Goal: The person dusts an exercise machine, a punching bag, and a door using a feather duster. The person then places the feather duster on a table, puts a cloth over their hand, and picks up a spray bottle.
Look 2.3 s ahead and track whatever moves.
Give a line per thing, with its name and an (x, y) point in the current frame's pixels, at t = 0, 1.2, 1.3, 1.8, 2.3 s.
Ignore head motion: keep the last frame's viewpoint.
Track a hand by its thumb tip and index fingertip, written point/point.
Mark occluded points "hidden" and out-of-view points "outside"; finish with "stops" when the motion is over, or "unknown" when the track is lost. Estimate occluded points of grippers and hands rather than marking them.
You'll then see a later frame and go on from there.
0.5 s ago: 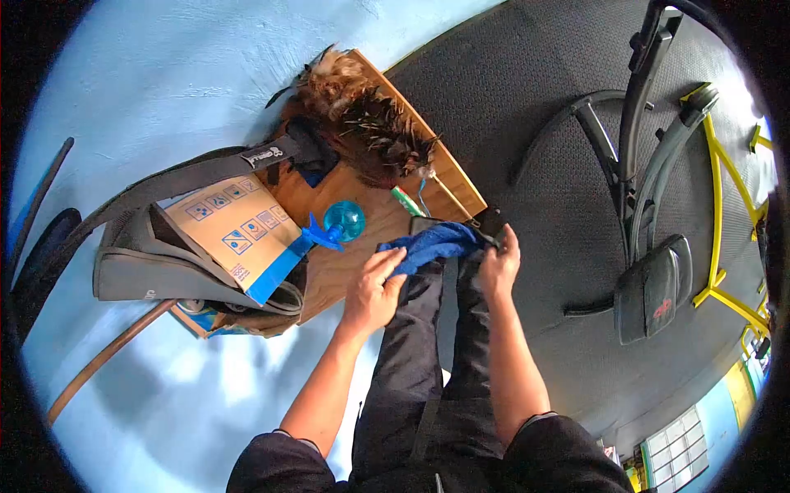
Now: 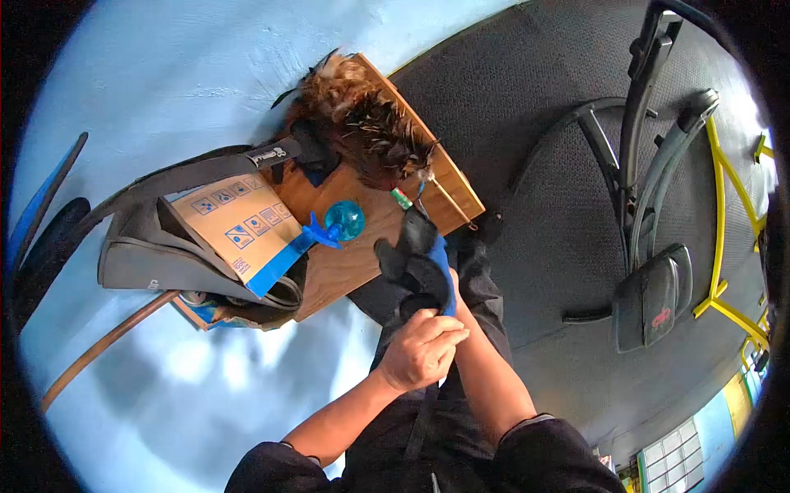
blue spray bottle: (338, 223) (338, 243) (348, 270) (370, 309) (360, 310)
black and blue cloth: (418, 263) (420, 274) (425, 278) (418, 294) (442, 276)
left hand: (453, 345)/(469, 332) (339, 259)/(331, 248) (348, 287)/(341, 271) (385, 320)/(375, 272) (371, 313)/(351, 267)
right hand: (423, 266)/(418, 256) (415, 274)/(412, 250) (393, 271)/(390, 256) (386, 290)/(379, 275) (413, 263)/(408, 255)

